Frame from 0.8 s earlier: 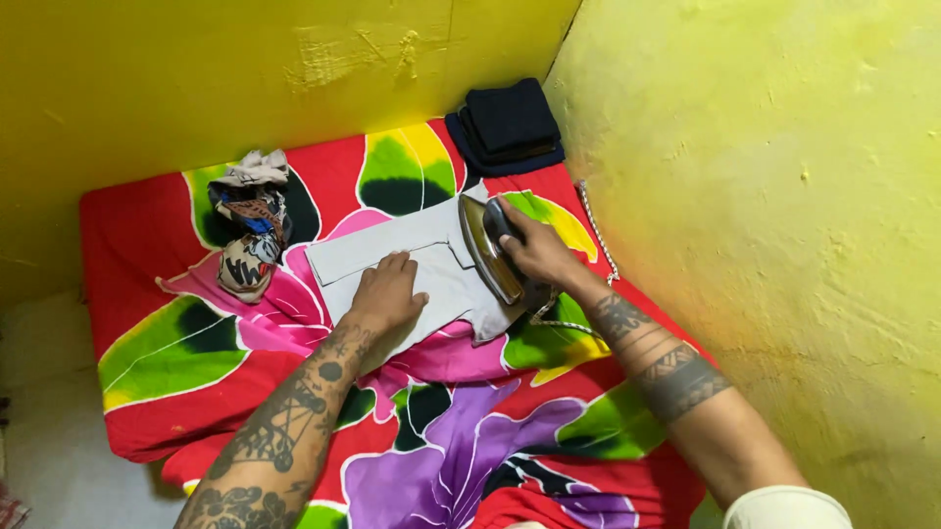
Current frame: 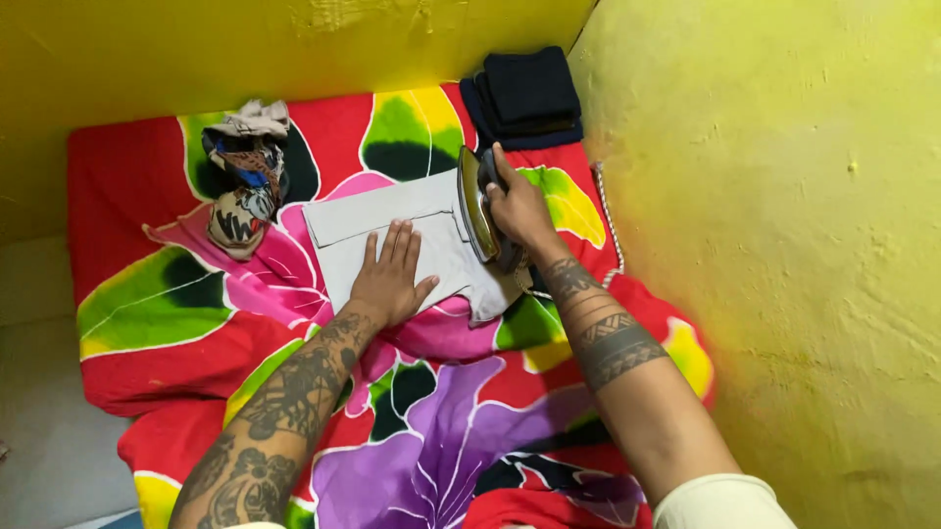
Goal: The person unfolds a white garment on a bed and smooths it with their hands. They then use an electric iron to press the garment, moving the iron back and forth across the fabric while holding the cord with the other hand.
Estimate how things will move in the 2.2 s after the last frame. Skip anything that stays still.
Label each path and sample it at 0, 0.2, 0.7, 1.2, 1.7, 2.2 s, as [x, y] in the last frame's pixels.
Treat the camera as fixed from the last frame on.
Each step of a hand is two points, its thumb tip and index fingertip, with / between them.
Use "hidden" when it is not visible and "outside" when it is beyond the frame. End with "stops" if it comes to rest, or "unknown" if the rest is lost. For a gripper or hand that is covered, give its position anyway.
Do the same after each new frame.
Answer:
left hand: [438, 278]/[416, 237] [437, 278]/[415, 236] [437, 277]/[415, 239] [461, 271]/[421, 229] [462, 259]/[422, 227] [453, 220]/[439, 195]
right hand: [491, 186]/[491, 145] [489, 185]/[490, 145] [487, 188]/[492, 146] [496, 198]/[497, 153] [490, 185]/[485, 146] [481, 171]/[476, 133]

